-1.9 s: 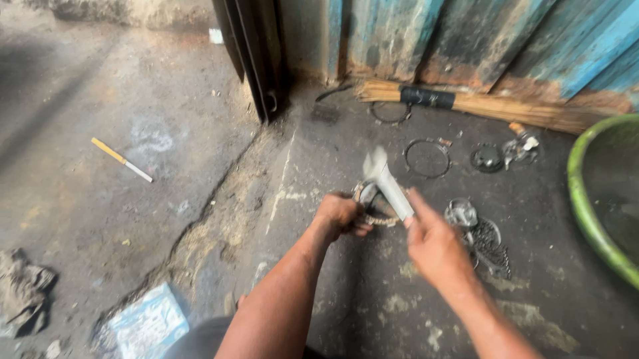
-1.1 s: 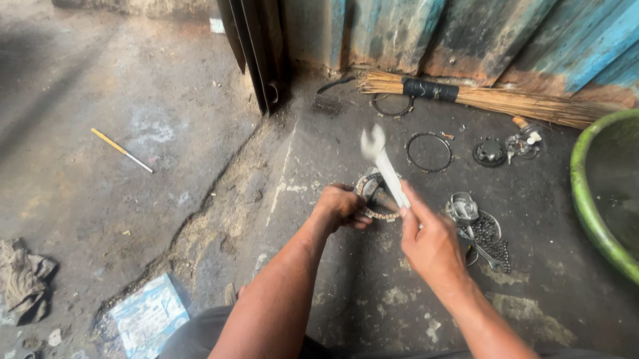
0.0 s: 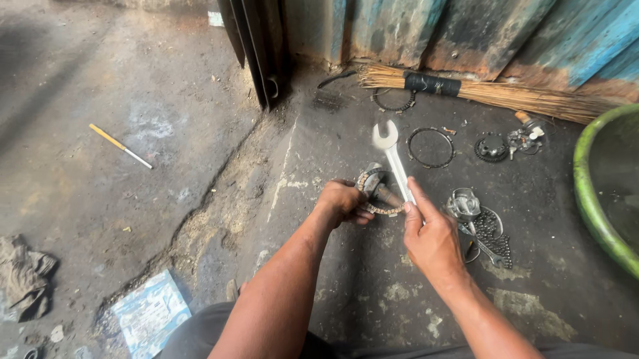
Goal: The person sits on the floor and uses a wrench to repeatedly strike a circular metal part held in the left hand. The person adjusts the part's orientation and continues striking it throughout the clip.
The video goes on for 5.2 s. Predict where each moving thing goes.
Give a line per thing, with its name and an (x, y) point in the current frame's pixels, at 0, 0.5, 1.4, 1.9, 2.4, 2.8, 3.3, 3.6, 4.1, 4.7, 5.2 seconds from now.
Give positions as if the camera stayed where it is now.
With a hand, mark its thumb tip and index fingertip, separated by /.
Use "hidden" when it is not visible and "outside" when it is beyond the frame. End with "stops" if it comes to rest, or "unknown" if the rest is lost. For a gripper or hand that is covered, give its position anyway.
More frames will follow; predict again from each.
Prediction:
silver open-end wrench: (396, 168) (388, 189) (399, 166) (394, 174) (391, 185) (396, 171) (395, 163) (391, 182) (390, 177) (383, 200) (383, 194)
right hand: (409, 209)/(412, 182) (400, 213)/(397, 188) (416, 202)/(418, 176) (408, 209)/(407, 182) (406, 215)/(406, 189) (414, 208)/(418, 179) (404, 201)/(409, 166) (402, 212)/(408, 176) (400, 206)/(400, 172) (396, 230)/(399, 201) (394, 213)/(395, 180)

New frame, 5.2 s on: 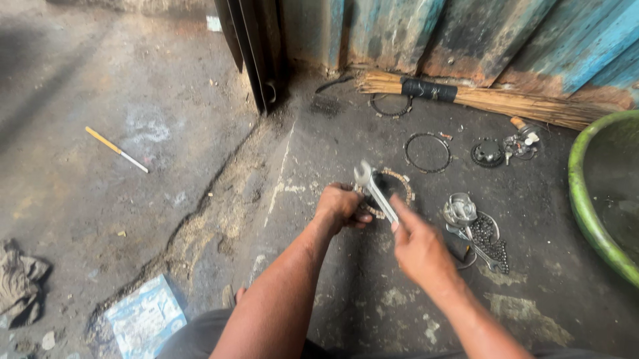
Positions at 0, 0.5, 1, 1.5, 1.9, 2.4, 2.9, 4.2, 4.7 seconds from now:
silver open-end wrench: (380, 198) (399, 173) (386, 200) (386, 193) (390, 192) (412, 155) (396, 168) (389, 197) (391, 182)
right hand: (391, 218)/(392, 185) (409, 213)/(413, 185) (400, 227)/(400, 203) (402, 214)/(412, 178) (408, 219)/(415, 187) (422, 197)/(428, 169) (407, 200)/(412, 170) (399, 219)/(399, 192) (405, 214)/(406, 187)

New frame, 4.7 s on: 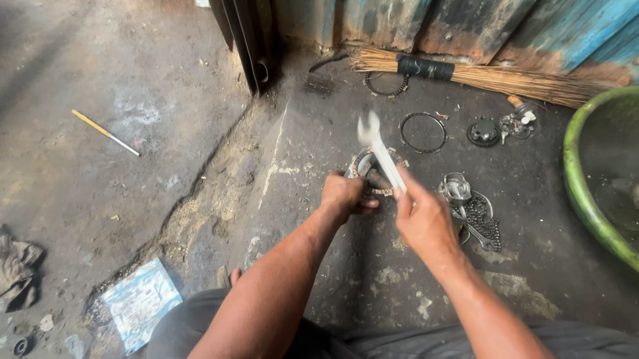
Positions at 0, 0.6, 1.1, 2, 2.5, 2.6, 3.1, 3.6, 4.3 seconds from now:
silver open-end wrench: (386, 163) (375, 179) (395, 157) (438, 172) (432, 164) (411, 158) (379, 177) (382, 169) (380, 178)
left hand: (361, 181)/(346, 174) (362, 180)/(345, 174) (362, 181)/(344, 174) (363, 188)/(334, 173) (363, 190)/(365, 197) (364, 190)/(372, 199) stops
right hand: (400, 195)/(402, 168) (388, 204)/(388, 178) (406, 183)/(410, 156) (403, 195)/(417, 192) (421, 182)/(417, 189) (417, 189)/(418, 174) (396, 206)/(393, 180) (399, 197)/(398, 171) (393, 202)/(391, 175)

